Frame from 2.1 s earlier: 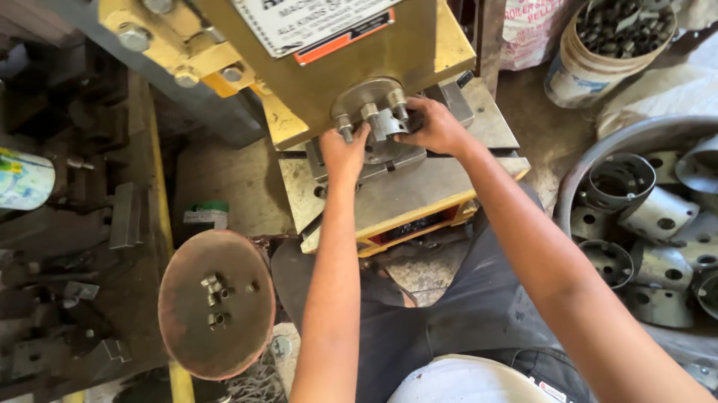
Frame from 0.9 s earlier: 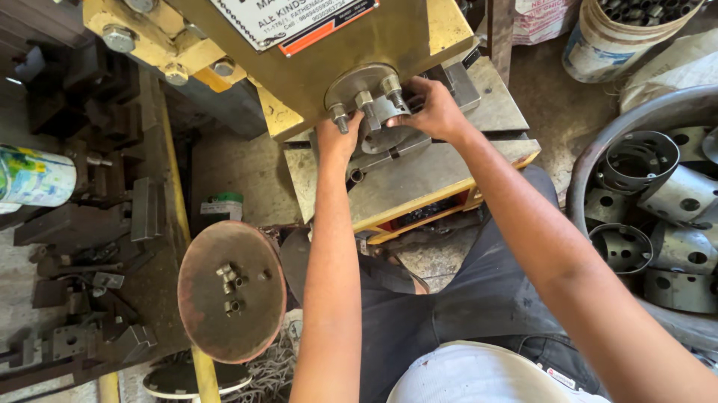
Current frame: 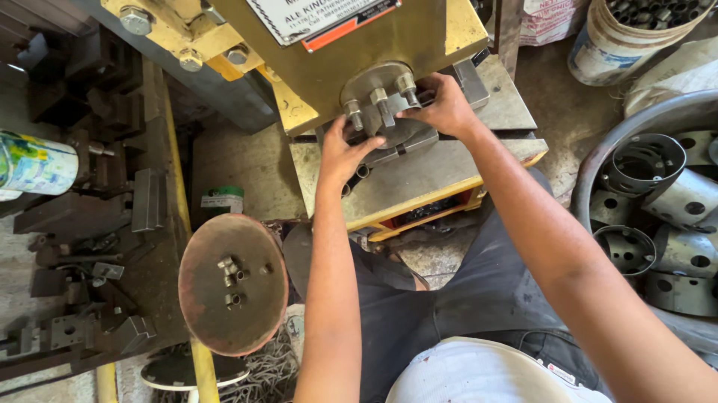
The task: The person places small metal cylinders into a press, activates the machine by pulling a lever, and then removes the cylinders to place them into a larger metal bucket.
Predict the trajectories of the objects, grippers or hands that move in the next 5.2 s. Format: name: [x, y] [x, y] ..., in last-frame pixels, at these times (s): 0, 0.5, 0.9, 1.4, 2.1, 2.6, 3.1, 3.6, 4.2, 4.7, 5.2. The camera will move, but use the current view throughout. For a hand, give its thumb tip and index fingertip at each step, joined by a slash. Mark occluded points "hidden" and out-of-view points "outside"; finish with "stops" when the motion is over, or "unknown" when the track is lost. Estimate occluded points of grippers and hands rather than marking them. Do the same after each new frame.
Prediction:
perforated steel cylinder: [392, 121] [395, 121] [404, 151] [389, 192] [391, 156] [396, 114] stops
small metal bushing: [265, 269] [265, 269] [265, 269] [268, 252] [273, 230] [366, 112] hidden hidden hidden hidden hidden
left hand: [384, 142]/[361, 112] [383, 137]/[357, 113] [387, 169]/[365, 142] [269, 255]/[250, 255] [284, 220]/[276, 213] [376, 118]/[363, 111] [374, 102]/[361, 120] [380, 99]/[365, 98] [379, 103]/[364, 96] [380, 143]/[344, 112] [386, 138]/[358, 108]
right hand: [399, 116]/[410, 88] [402, 120]/[412, 90] [422, 175]/[420, 117] [410, 209]/[403, 171] [415, 182]/[413, 126] [414, 126]/[410, 86] [411, 118]/[415, 75] [407, 120]/[411, 81] [404, 118]/[410, 86] [406, 116]/[413, 79] [408, 115]/[416, 78]

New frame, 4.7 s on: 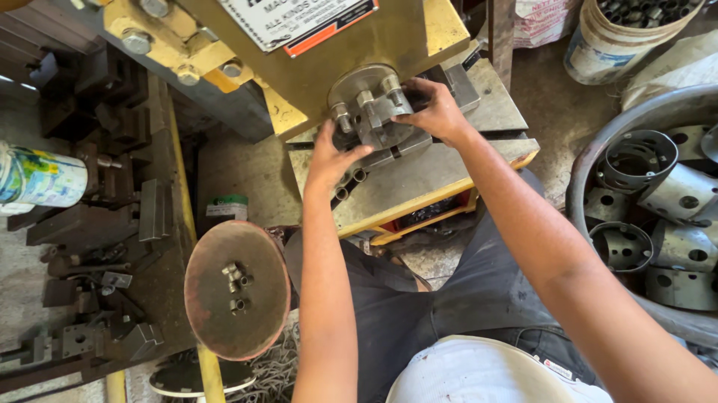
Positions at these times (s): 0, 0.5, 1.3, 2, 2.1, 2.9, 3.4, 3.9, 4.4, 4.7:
perforated steel cylinder: [385, 120] [388, 119] [394, 128] [412, 195] [413, 198] [408, 154] [402, 133] [405, 127] [402, 129] [420, 116]
small metal bushing: [242, 305] [242, 305] [242, 305] hidden hidden [252, 316] [302, 248] [371, 127] [363, 130] [274, 242]
left hand: [371, 148]/[335, 118] [376, 142]/[348, 113] [376, 148]/[360, 131] [274, 274]/[250, 278] [282, 287]/[254, 290] [257, 314]/[253, 308] [316, 242]/[305, 235] [373, 133]/[369, 122] [366, 138]/[355, 128] [286, 236]/[270, 235]
right hand: [395, 120]/[400, 84] [397, 119]/[403, 83] [414, 140]/[418, 94] [424, 197]/[431, 183] [426, 198]/[430, 187] [425, 177]/[430, 125] [416, 135]/[413, 101] [416, 132]/[419, 91] [415, 130]/[418, 90] [421, 122]/[424, 89]

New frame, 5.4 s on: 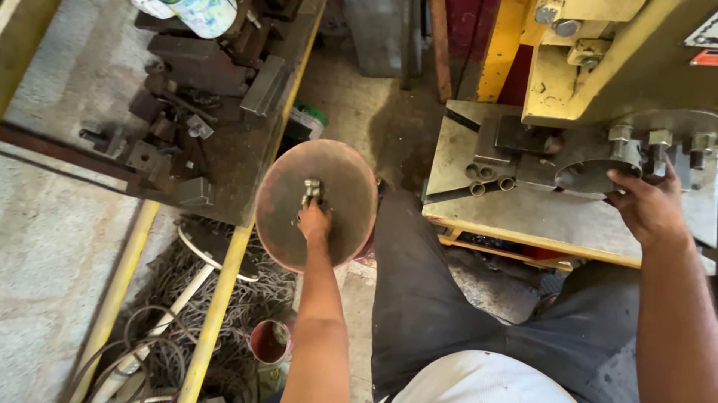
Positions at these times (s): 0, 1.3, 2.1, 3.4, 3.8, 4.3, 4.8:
perforated steel cylinder: [598, 163] [574, 162] [567, 158] [565, 161] [572, 161] [569, 163] [563, 162]
small metal bushing: [313, 203] [531, 142] hidden hidden hidden hidden hidden
left hand: [328, 211]/[314, 197] [558, 145]/[541, 148] [546, 134]/[539, 121] [552, 144]/[533, 128] [552, 172]/[542, 137] [544, 168]/[538, 137] [550, 173]/[533, 142]
right hand: [614, 177]/[638, 149] [582, 177]/[609, 144] [581, 174]/[604, 139] [578, 167]/[601, 144] [579, 167]/[601, 142] [576, 166]/[596, 144] [575, 167]/[594, 149]

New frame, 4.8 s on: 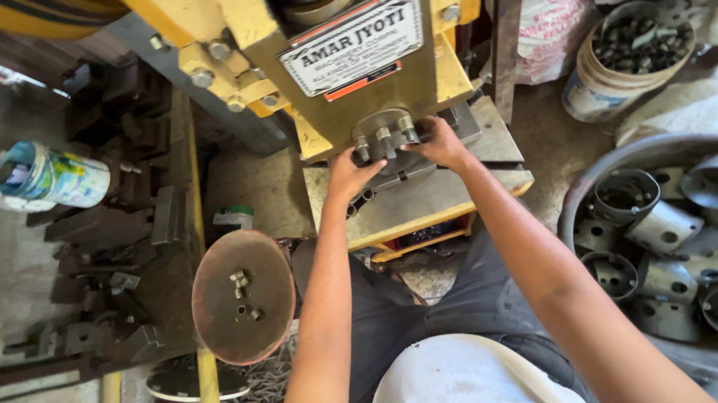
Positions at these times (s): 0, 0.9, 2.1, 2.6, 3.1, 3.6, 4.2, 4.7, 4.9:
perforated steel cylinder: [394, 150] [369, 241] [402, 160] [404, 151] stops
small metal bushing: hidden [263, 282] [308, 229] hidden hidden hidden hidden hidden hidden
left hand: [384, 165]/[365, 148] [269, 274]/[255, 272] [322, 230]/[306, 217] [386, 143]/[375, 139] [387, 139]/[378, 136] [380, 142]/[374, 140] [385, 143]/[374, 135] [394, 166]/[374, 142] [394, 164]/[378, 143]
right hand: [404, 149]/[411, 128] [382, 253]/[379, 215] [412, 164]/[417, 140] [414, 158]/[420, 132] [414, 159]/[417, 124] [416, 157]/[417, 124] [415, 148]/[420, 127] stops

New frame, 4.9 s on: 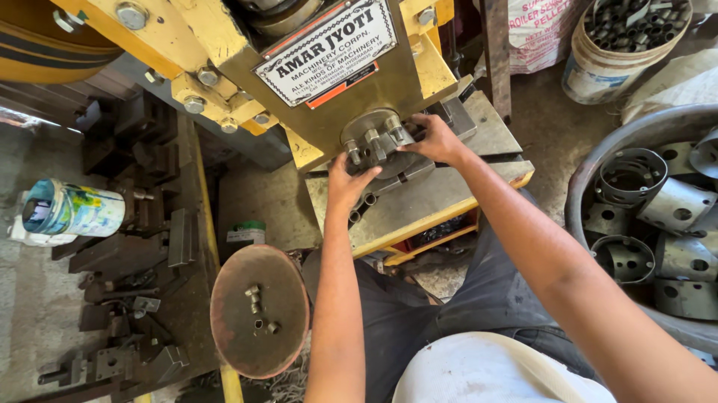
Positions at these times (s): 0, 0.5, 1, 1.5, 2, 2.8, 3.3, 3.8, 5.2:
perforated steel cylinder: [387, 152] [387, 153] [387, 151] [438, 244] [611, 325] outside hidden hidden hidden
perforated steel cylinder: hidden hidden hidden hidden hidden hidden hidden [500, 202] [429, 171]
left hand: [379, 169]/[362, 150] [379, 169]/[362, 150] [383, 176]/[361, 153] [411, 259]/[411, 237] [533, 335]/[550, 300] [472, 302]/[478, 287] [396, 275]/[394, 259] [261, 318]/[249, 316] [240, 335]/[254, 317]
right hand: [398, 150]/[401, 130] [398, 151]/[404, 131] [403, 156]/[400, 124] [454, 254]/[457, 200] [622, 324]/[616, 313] outside [543, 193]/[564, 147] [459, 200]/[452, 180] [449, 203]/[439, 199]

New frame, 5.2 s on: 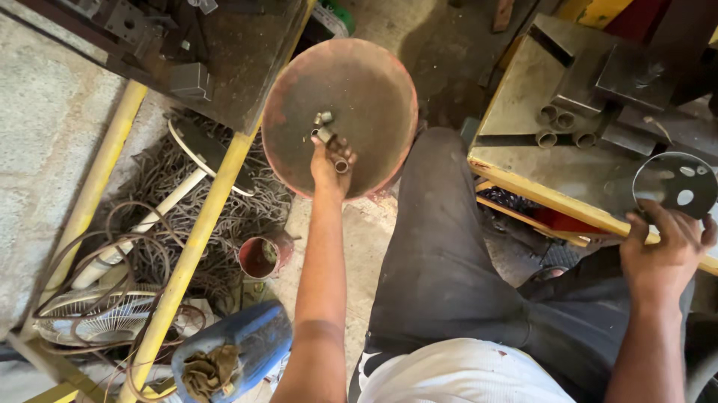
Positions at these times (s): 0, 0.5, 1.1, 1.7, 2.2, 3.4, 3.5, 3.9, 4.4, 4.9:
perforated steel cylinder: [674, 190] [683, 195] [625, 190] [612, 200] [659, 157] [666, 107] [661, 106] [663, 107] [672, 108] [674, 110]
handful of small metal bushings: [333, 150] [386, 159] [498, 166] [569, 208] [610, 128] hidden hidden hidden hidden hidden
left hand: [312, 139]/[335, 135] [370, 144]/[391, 132] [509, 167]/[517, 150] [591, 199]/[599, 190] [632, 142]/[626, 120] [673, 77]/[643, 69] [659, 73]/[630, 70] [658, 78]/[630, 76] [651, 93]/[651, 55] [627, 124]/[629, 57]
right hand: [644, 235]/[640, 223] [675, 210]/[710, 194] [661, 187]/[669, 173] [612, 213]/[616, 201] [670, 191]/outside [687, 121]/outside [680, 118]/outside [662, 121]/outside [671, 117]/outside [678, 116]/outside

